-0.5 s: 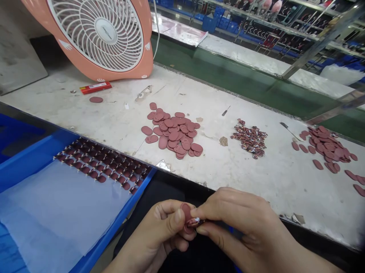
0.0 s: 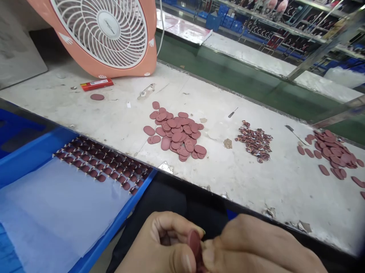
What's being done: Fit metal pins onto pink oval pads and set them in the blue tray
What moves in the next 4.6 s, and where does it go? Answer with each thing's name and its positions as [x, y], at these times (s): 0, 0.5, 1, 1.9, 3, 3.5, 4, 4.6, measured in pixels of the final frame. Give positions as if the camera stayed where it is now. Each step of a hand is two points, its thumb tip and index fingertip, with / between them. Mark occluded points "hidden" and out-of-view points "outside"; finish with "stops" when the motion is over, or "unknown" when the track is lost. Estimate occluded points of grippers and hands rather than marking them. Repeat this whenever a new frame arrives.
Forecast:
pink oval pad: [194, 244] [189, 225] [189, 217] [174, 214] [117, 181] [105, 185] [103, 182] hidden
small brown horse-shaped pin: [199, 232] [197, 231] [196, 230] [177, 210] [106, 189] [100, 184] [99, 179] hidden
left hand: [201, 250]/[198, 235] [194, 227]/[196, 229] [192, 215]/[194, 219] [169, 198]/[181, 208] [107, 189]/[107, 191] [104, 185]/[100, 186] [97, 179]/[95, 179] [145, 127]/[144, 131]

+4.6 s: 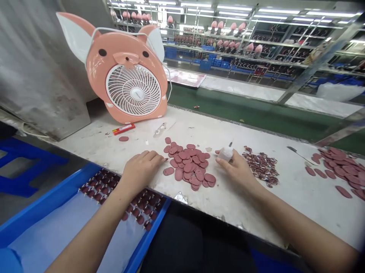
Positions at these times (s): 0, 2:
left hand: [164, 162]/[162, 165] [220, 247]/[215, 229]

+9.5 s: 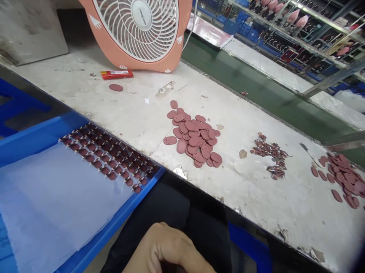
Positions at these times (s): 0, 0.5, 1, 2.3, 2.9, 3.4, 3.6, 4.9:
pink oval pad: hidden hidden [198, 235] [200, 220] [195, 217] [200, 244] [200, 242] [192, 243]
small brown horse-shaped pin: hidden hidden hidden [209, 220] [205, 225] [221, 256] [219, 253] [203, 245]

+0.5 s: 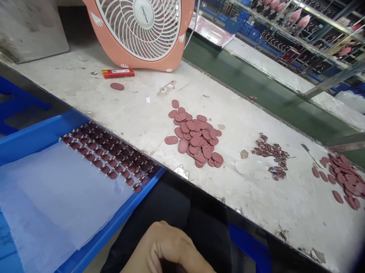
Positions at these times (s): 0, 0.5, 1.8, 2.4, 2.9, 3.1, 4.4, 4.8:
pink oval pad: hidden [201, 236] [202, 220] [197, 217] [203, 245] [202, 242] [194, 244] [194, 245]
small brown horse-shaped pin: hidden hidden [212, 220] [208, 225] [224, 257] [222, 254] [205, 245] [204, 247]

